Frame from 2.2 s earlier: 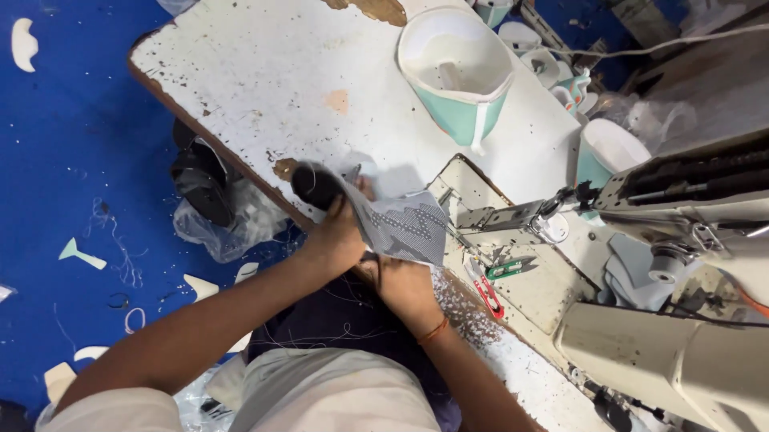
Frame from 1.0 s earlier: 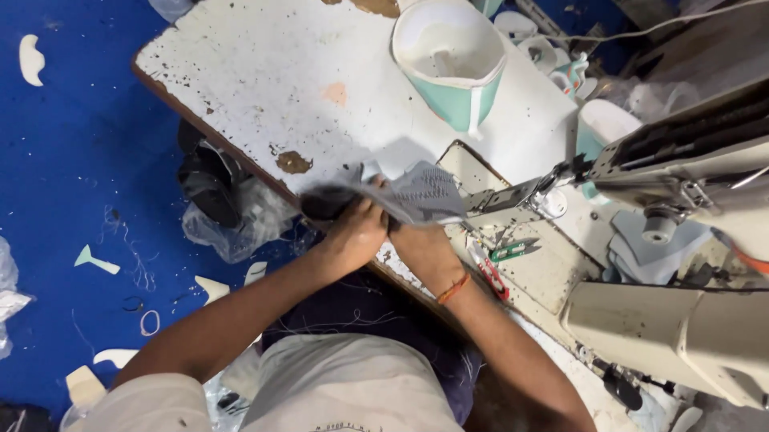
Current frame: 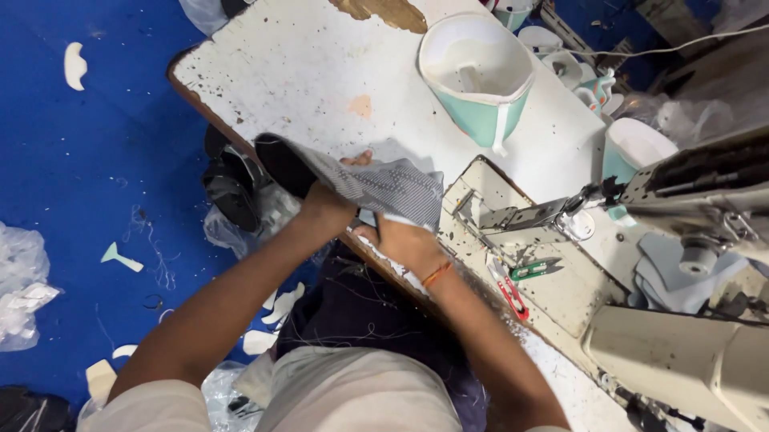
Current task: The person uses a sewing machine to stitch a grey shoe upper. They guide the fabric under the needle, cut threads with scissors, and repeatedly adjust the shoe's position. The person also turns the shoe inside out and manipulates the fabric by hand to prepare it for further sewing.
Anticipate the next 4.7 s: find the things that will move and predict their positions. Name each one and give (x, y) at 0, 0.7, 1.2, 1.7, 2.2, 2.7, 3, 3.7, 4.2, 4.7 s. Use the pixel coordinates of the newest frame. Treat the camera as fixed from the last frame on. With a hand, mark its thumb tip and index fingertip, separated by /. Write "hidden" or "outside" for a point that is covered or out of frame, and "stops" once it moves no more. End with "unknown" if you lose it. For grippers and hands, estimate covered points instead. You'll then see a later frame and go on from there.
grey knit shoe upper: (361, 182) (350, 174) (362, 183) (374, 165) (348, 175) (353, 168) (362, 184) (408, 202) (410, 224) (381, 192)
left hand: (356, 184)/(369, 163) (348, 194)/(361, 156) (405, 211)/(399, 168) (364, 206)/(368, 162) (338, 191)/(364, 158) (338, 196)/(344, 192) (353, 192)/(369, 179) (399, 242)/(387, 241) (389, 246)/(392, 235) (385, 185)/(383, 186)
right hand: (353, 229)/(372, 188) (355, 248)/(375, 204) (330, 280)/(318, 266) (384, 180)/(381, 144) (403, 208)/(397, 206) (387, 205)/(381, 189) (398, 197)/(391, 188) (363, 134)/(366, 134) (359, 156)/(350, 149) (354, 188)/(358, 155)

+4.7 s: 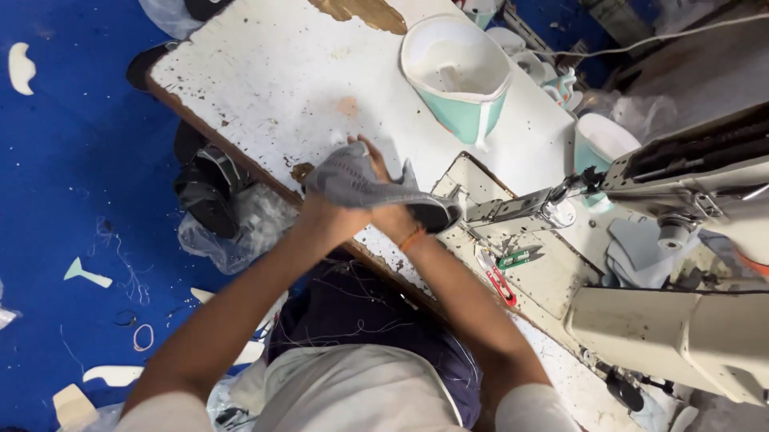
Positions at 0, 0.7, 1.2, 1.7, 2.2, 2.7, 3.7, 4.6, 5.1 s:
grey knit shoe upper: (373, 190) (418, 188) (431, 194) (411, 205) (458, 192) (439, 182) (422, 206) (441, 224) (434, 207)
left hand: (377, 183)/(374, 184) (353, 223)/(356, 216) (370, 231)/(365, 201) (396, 294)/(403, 233) (448, 338)/(440, 272) (457, 335)/(451, 282) (398, 309)/(396, 253) (441, 328)/(437, 296) (437, 321)/(434, 291)
right hand: (345, 187)/(347, 153) (394, 229)/(408, 205) (397, 264)/(409, 237) (456, 251)/(444, 228) (510, 250)/(496, 210) (489, 261)/(483, 217) (463, 332)/(453, 293) (468, 301)/(464, 286) (465, 287)/(465, 276)

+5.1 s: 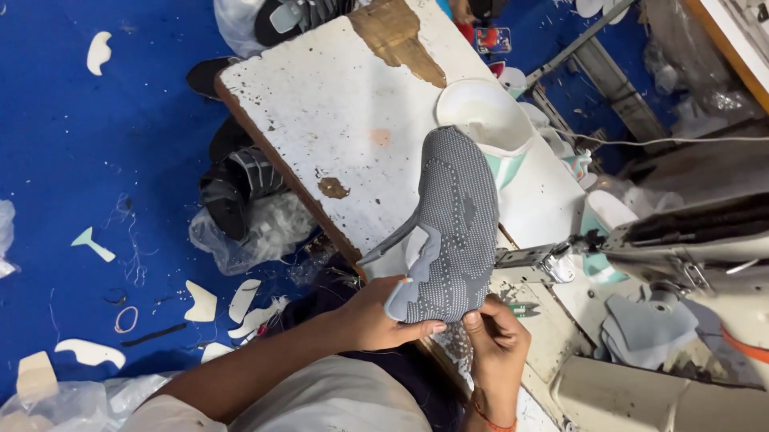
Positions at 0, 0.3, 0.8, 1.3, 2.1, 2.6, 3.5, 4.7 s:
grey knit shoe upper: (452, 230) (447, 236) (441, 238) (449, 259) (519, 258) (521, 252) (506, 255) (490, 256)
left hand: (439, 330)/(440, 303) (435, 330)/(438, 303) (440, 336)/(442, 302) (454, 333)/(460, 298) (535, 299)/(538, 282) (525, 273)/(527, 261) (512, 272)/(514, 263) (509, 260)/(510, 253)
right hand: (465, 313)/(467, 302) (460, 314)/(461, 303) (462, 314)/(462, 303) (478, 314)/(474, 301) (545, 291)/(543, 291) (562, 285)/(562, 287) (555, 285)/(554, 281) outside

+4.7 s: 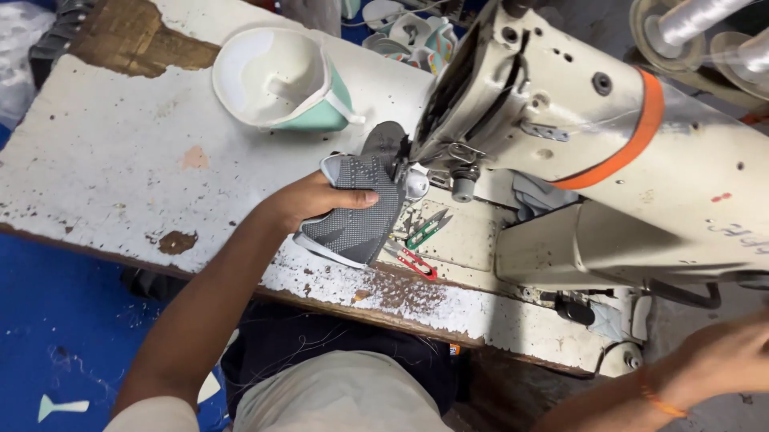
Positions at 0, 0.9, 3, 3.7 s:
grey knit shoe upper: (358, 206) (358, 203) (364, 181) (360, 243)
left hand: (372, 200)/(380, 187) (375, 197)/(384, 187) (401, 199)/(380, 194) (407, 190)/(377, 185)
right hand: outside/(760, 320) (537, 267)/(538, 260) unknown

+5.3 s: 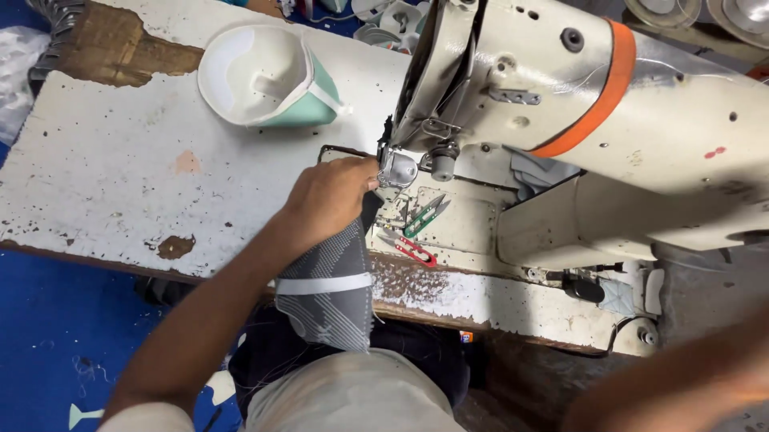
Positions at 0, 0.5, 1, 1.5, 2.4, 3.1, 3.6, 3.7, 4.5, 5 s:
grey knit shoe upper: (330, 266) (332, 278) (337, 282) (329, 306) (258, 215) (286, 188) stops
white sewing thread: hidden hidden hidden hidden (389, 169) (479, 191) (359, 278) (349, 291) hidden hidden
thin metal pick tool: hidden hidden hidden hidden hidden hidden hidden hidden (375, 158) (330, 172)
left hand: (371, 181)/(367, 179) (370, 186)/(365, 183) (365, 204)/(352, 192) (376, 229)/(359, 224) (345, 219)/(333, 209) (388, 163)/(380, 129) (375, 142)/(381, 132) (385, 154)/(378, 131) (375, 159)/(369, 165) (350, 167)/(347, 162)

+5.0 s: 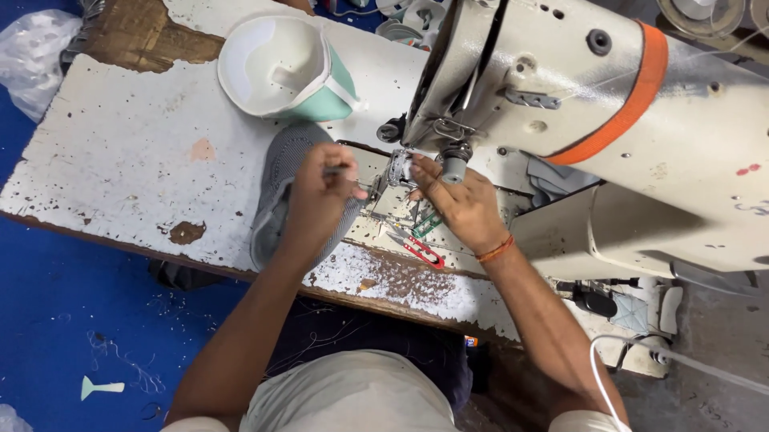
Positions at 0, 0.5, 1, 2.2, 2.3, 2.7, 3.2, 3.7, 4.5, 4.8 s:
red thread snips: (418, 247) (418, 247) (418, 247) (418, 157) (416, 156) (415, 156) (410, 155) (423, 251) (420, 260) hidden
silver bobbin cover: (419, 172) (435, 218) (462, 218) (462, 218) (462, 218) (462, 218) (462, 218) (462, 218) (462, 218) hidden
thin metal pick tool: (336, 172) (386, 167) hidden (369, 181) (369, 179) (368, 183) (367, 188) (366, 194) hidden hidden
left hand: (357, 168)/(353, 163) (392, 165)/(386, 169) (359, 181)/(354, 177) (394, 171)/(386, 158) (397, 169)/(389, 162) (387, 167)/(380, 174) (380, 174)/(373, 177) (384, 193)/(377, 177) (414, 223)/(419, 221) (442, 371)/(447, 378)
right hand: (426, 181)/(417, 166) (429, 220)/(432, 212) (438, 247)/(449, 229) (446, 160)/(445, 157) (446, 159)/(444, 159) (443, 161)/(442, 161) (435, 157)/(437, 152) (446, 257)/(421, 263) (424, 271)/(429, 255) (411, 212)/(435, 177)

